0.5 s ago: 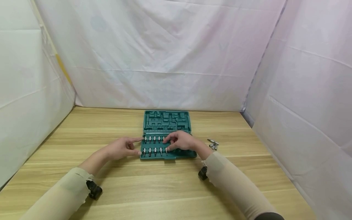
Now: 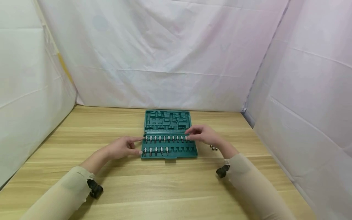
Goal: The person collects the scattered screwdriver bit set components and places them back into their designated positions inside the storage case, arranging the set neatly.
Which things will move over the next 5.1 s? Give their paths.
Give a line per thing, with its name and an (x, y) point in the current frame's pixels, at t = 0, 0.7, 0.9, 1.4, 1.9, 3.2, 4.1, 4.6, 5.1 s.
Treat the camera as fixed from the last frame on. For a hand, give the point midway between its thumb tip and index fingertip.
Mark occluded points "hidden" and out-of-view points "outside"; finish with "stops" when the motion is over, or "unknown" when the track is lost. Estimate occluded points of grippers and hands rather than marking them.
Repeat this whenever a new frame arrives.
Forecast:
silver socket screwdriver bit: (211, 141) (211, 141) (211, 141) (211, 140) (211, 140) (208, 127) (200, 127) (192, 130) (185, 134)
right hand: (187, 136) (212, 138) (214, 139) (213, 141) (213, 140) (209, 127) (200, 127) (193, 130) (185, 135)

